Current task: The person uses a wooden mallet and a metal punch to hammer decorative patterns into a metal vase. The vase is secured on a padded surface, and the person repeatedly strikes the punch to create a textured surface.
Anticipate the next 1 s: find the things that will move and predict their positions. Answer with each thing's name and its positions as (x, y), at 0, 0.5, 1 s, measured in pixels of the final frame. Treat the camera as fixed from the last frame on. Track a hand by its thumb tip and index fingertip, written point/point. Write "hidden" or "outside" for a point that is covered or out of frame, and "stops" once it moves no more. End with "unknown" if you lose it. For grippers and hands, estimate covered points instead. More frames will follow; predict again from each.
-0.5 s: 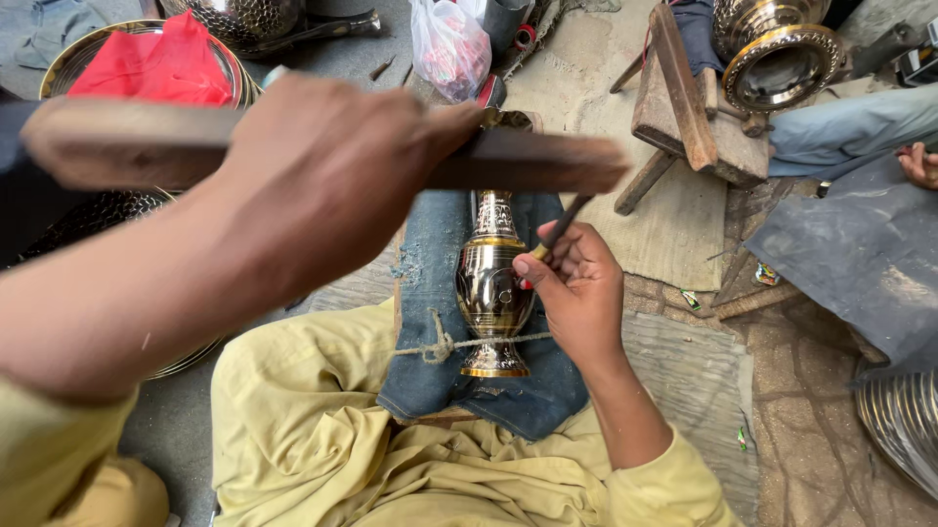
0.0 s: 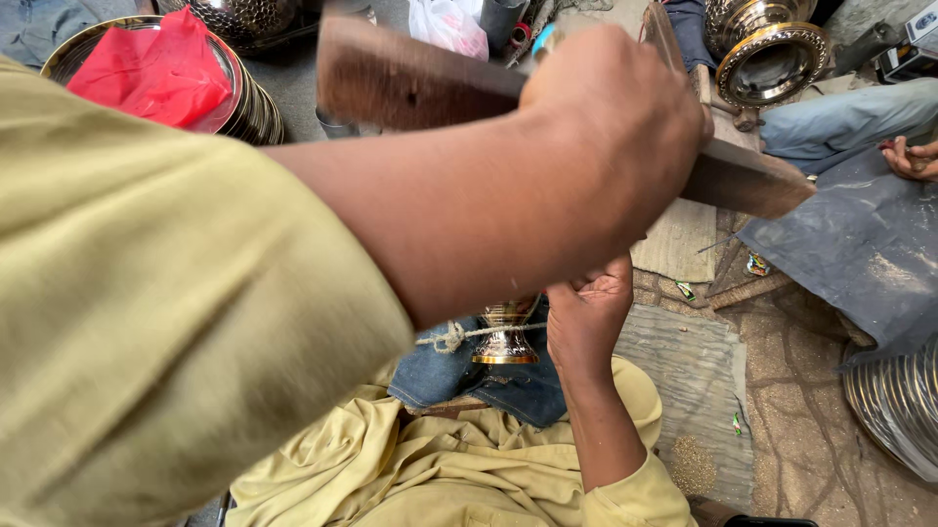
flat wooden mallet: (557, 124) (576, 105) (486, 93)
metal punch: (570, 232) (582, 237) (594, 241)
left hand: (612, 195)/(610, 155) (634, 206)/(637, 177) (562, 170)/(562, 149)
right hand: (543, 260)/(587, 234) (543, 265)/(582, 242) (534, 257)/(564, 236)

